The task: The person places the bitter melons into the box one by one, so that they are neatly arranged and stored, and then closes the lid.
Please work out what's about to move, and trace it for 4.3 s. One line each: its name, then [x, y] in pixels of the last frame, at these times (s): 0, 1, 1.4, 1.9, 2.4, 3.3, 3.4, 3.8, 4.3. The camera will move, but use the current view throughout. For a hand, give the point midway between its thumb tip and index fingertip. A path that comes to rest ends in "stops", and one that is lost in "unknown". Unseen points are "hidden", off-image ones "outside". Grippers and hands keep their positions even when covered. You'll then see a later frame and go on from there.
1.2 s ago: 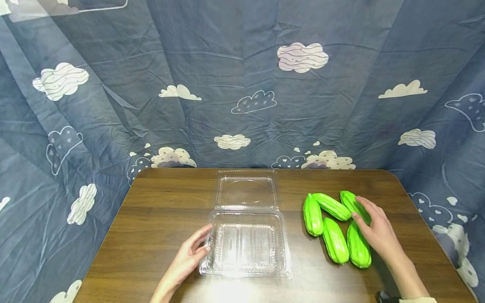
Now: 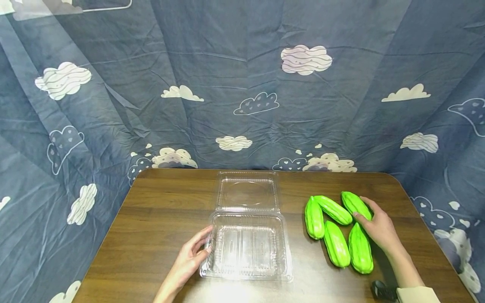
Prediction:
green bitter melon: [356, 206] [350, 209] [337, 220] [329, 228] [312, 224] [279, 231] [275, 232] [263, 236] [252, 239]
right hand: [362, 203] [357, 206] [342, 216] [334, 222] [323, 224] [292, 229] [288, 229] [276, 232] [263, 234]

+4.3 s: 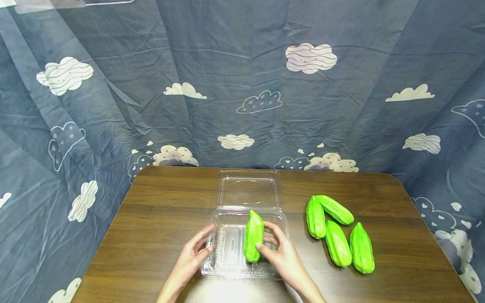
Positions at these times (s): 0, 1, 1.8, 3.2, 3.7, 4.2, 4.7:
green bitter melon: [254, 237] [234, 240] [225, 244] stops
right hand: [264, 233] [245, 232] [236, 236] [240, 235] [248, 235] [259, 238] [278, 234]

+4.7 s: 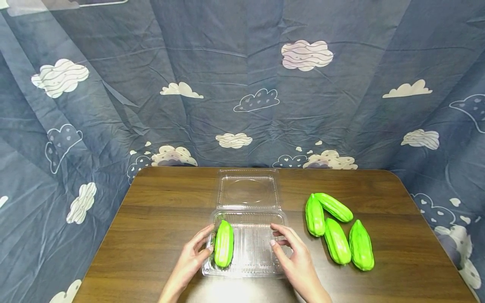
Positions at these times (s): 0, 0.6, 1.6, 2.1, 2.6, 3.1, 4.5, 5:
green bitter melon: [361, 246] [361, 246] [361, 246] [361, 246] [361, 246] [361, 242] [352, 231] [334, 228]
right hand: [277, 232] [299, 226] [343, 229] [366, 233] [373, 237] [370, 238] [362, 228] [344, 224]

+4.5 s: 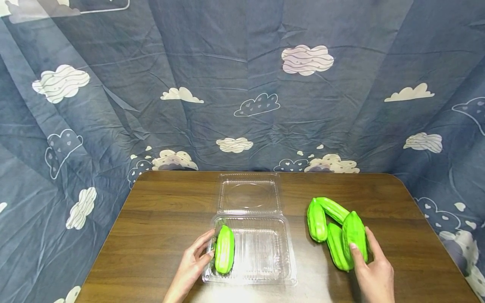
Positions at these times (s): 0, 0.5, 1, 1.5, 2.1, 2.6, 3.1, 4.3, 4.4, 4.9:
green bitter melon: [355, 238] [336, 235] [316, 230] [300, 230] [281, 228] [265, 236] [253, 242] [244, 247] stops
right hand: [365, 234] [347, 230] [325, 227] [307, 225] [292, 225] [275, 232] [263, 238] [253, 239] stops

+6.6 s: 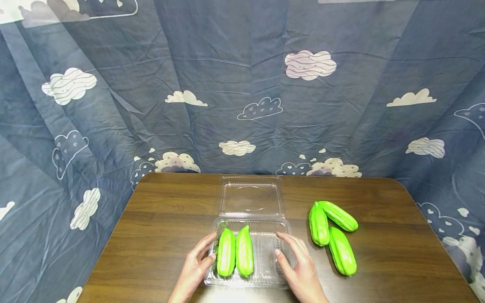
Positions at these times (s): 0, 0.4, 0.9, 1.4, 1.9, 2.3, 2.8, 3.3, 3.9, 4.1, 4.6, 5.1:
green bitter melon: [343, 252] [343, 252] [343, 252] [343, 252] [341, 249] [342, 248] [343, 248] [343, 242] [325, 239] [318, 238] [302, 237] [286, 239]
right hand: [283, 240] [298, 244] [319, 244] [341, 241] [345, 240] [348, 241] [351, 241] [353, 238] [336, 237] [329, 238] [314, 237] [298, 238]

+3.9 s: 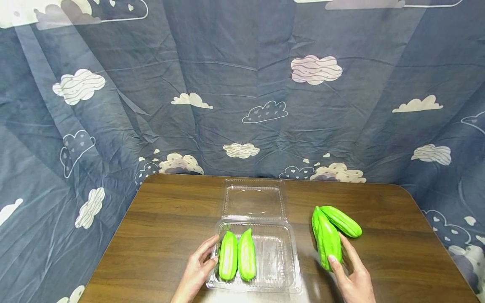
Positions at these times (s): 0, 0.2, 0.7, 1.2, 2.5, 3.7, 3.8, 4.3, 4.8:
green bitter melon: [329, 244] [322, 243] [306, 242] [289, 243] [265, 253] [263, 254] stops
right hand: [339, 243] [333, 243] [317, 242] [301, 243] [274, 243] stops

